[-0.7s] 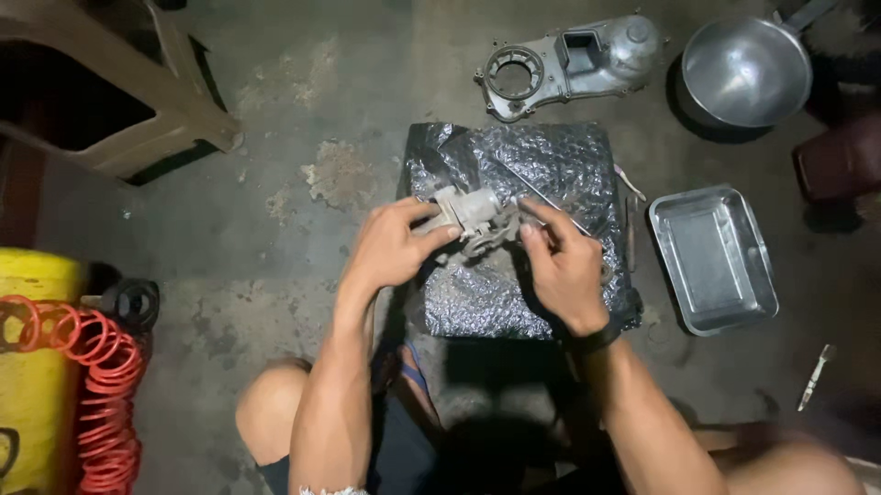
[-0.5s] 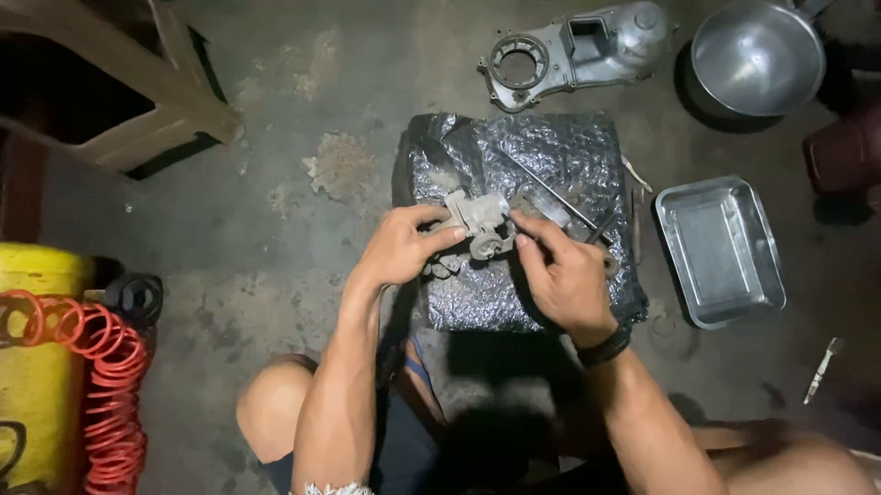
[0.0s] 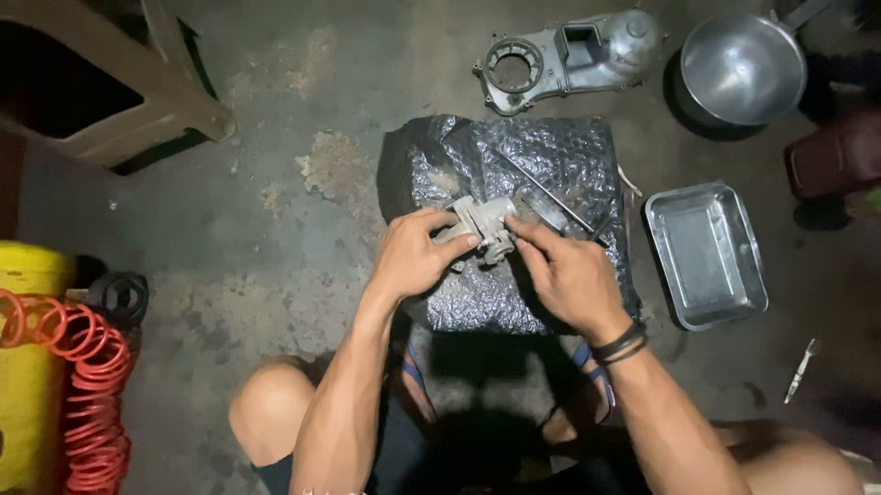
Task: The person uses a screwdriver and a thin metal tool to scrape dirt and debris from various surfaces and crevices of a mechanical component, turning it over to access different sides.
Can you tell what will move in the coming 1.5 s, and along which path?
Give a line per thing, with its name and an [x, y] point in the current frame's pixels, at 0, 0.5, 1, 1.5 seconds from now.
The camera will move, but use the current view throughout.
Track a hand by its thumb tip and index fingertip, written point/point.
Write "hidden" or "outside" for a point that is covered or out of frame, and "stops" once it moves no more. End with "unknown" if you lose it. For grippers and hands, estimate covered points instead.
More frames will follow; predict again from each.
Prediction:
gray metal carburetor: [482, 227] [472, 189] [464, 203] [460, 210]
left hand: [475, 241]/[460, 227] [464, 224]/[447, 203] [456, 241]/[444, 241] [459, 239]/[455, 232]
right hand: [526, 248]/[512, 232] [514, 234]/[499, 213] [499, 273]/[483, 259] [521, 261]/[514, 242]

